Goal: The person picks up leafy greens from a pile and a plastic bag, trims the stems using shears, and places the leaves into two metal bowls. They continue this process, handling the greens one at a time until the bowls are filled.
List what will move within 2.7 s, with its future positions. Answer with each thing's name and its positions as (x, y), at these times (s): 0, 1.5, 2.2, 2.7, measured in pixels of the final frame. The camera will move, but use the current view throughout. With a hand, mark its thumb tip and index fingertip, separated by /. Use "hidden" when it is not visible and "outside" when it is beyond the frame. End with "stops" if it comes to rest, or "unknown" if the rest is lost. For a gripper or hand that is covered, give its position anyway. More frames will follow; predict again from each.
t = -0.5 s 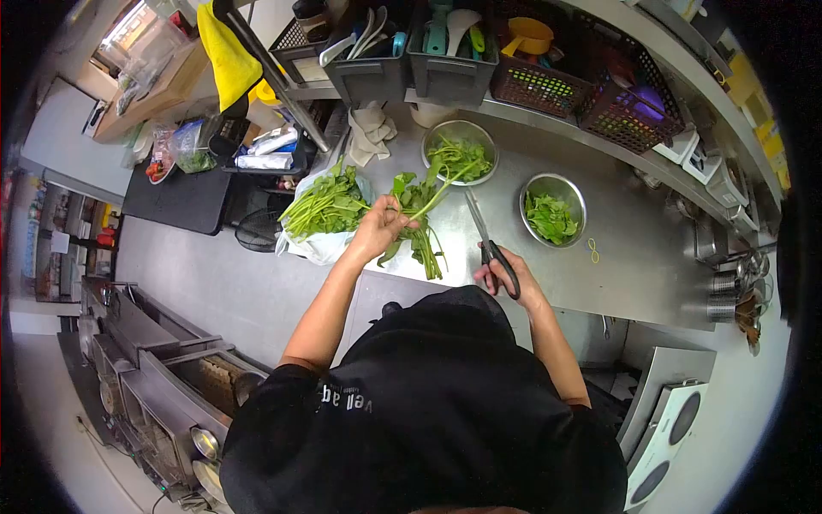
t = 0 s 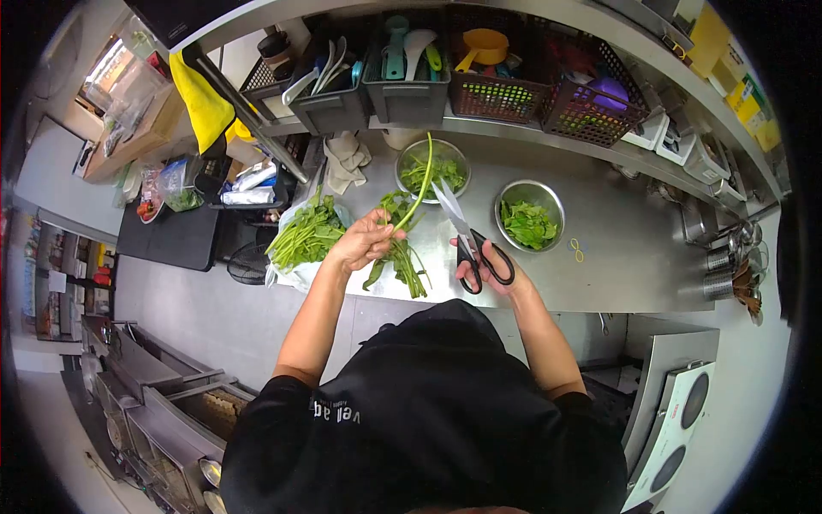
black-handled kitchen shears: (467, 238) (462, 199) (464, 199) (471, 210)
long green leafy stem: (421, 193) (432, 167) (431, 169) (418, 173)
left hand: (390, 223)/(387, 215) (407, 189)/(411, 193) (406, 197)/(407, 196) (398, 202)/(398, 202)
right hand: (491, 237)/(453, 238) (483, 187)/(447, 199) (481, 189)/(450, 201) (476, 202)/(461, 215)

